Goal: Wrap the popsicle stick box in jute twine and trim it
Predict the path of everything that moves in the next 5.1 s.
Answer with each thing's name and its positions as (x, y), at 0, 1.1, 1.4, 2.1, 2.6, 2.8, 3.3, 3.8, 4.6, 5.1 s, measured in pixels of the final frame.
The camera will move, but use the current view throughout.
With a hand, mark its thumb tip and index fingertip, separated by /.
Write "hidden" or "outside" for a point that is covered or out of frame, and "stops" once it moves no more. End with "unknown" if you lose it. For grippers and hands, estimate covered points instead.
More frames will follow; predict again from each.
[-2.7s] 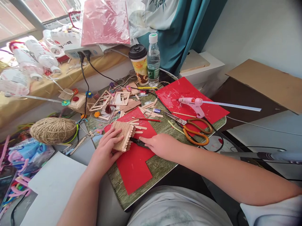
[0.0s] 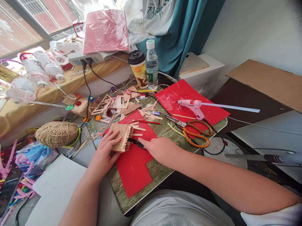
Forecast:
right hand: (148, 148)/(140, 137) (144, 144)/(138, 139) (144, 146)/(137, 139) (145, 147)/(139, 140) (143, 144)/(137, 138) (143, 144)/(137, 139) (144, 146)/(137, 140) (143, 147)/(137, 141) (143, 148)/(137, 142) (144, 150)/(137, 144)

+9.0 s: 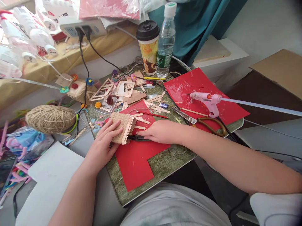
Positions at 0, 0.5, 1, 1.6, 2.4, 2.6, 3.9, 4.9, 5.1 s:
left hand: (118, 141)/(123, 130) (117, 141)/(123, 130) (117, 141)/(123, 130) (115, 144)/(124, 129) (122, 144)/(125, 130) (122, 144)/(125, 129) stops

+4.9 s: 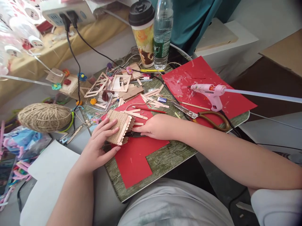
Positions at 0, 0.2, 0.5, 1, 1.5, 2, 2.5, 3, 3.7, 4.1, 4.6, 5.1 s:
twine-wrapped popsicle stick box: (120, 127) (120, 127) (120, 127) (120, 127) (118, 127) (99, 134) (102, 136) (88, 139) (105, 134) (106, 131) (105, 133) (97, 134)
black utility knife: (139, 135) (139, 136) (142, 137) (144, 138) (156, 132) (164, 134) stops
left hand: (118, 145)/(119, 128) (119, 144)/(120, 128) (119, 143)/(120, 128) (119, 144)/(120, 129) (118, 144)/(116, 129) (97, 156)/(92, 135) (91, 158)/(88, 135) (75, 168)/(67, 138) (116, 153)/(85, 142) (107, 153)/(86, 136) (116, 147)/(86, 135) (105, 155)/(64, 134)
right hand: (144, 133)/(133, 131) (143, 135)/(132, 134) (146, 136)/(136, 135) (149, 136)/(138, 135) (161, 133)/(149, 128) (132, 149)/(124, 138) (113, 158)/(103, 157) (114, 164)/(107, 168) (112, 138)/(114, 149) (114, 139)/(120, 147) (120, 136)/(120, 145) (116, 146)/(107, 144)

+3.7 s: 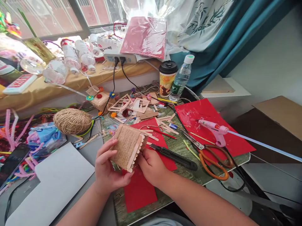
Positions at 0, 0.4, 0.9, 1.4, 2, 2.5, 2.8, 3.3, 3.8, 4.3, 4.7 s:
twine-wrapped popsicle stick box: (128, 148) (129, 145) (128, 146) (123, 146) (124, 150) (124, 149) (124, 150) (118, 145) (128, 143) (137, 144) (137, 142)
black utility knife: (174, 157) (174, 157) (174, 157) (174, 157) (174, 157) (174, 157) (174, 157) (170, 153) (176, 162) (154, 158) (149, 158)
left hand: (133, 167)/(116, 152) (128, 165)/(115, 146) (133, 161)/(118, 146) (125, 167)/(101, 141) (130, 167)/(109, 141) (131, 163)/(112, 139) (129, 165)/(110, 141) (119, 153)/(109, 135) (128, 158)/(119, 146) (129, 152)/(133, 142) (142, 139)/(146, 128)
right hand: (134, 152)/(132, 163) (134, 153)/(136, 163) (138, 152)/(137, 161) (135, 161)/(127, 157) (132, 162)/(127, 164) (134, 161)/(130, 162) (136, 161)/(131, 162) (163, 151)/(161, 140) (173, 162)/(167, 155) (158, 165)/(156, 154) (154, 165)/(150, 151)

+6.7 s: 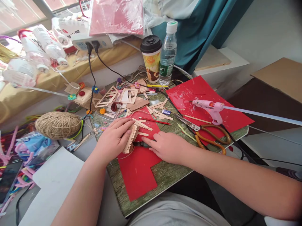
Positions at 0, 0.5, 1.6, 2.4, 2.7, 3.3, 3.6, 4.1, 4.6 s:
black utility knife: (144, 144) (144, 145) (143, 144) (146, 140) (145, 139) (150, 135) (148, 137) (148, 139) (146, 140)
right hand: (151, 149)/(144, 139) (148, 150)/(143, 139) (147, 149)/(142, 138) (148, 144)/(145, 134) (148, 143)/(145, 133) (152, 136)/(151, 135) (150, 139)/(143, 127) (150, 142)/(144, 129) (147, 145)/(145, 134)

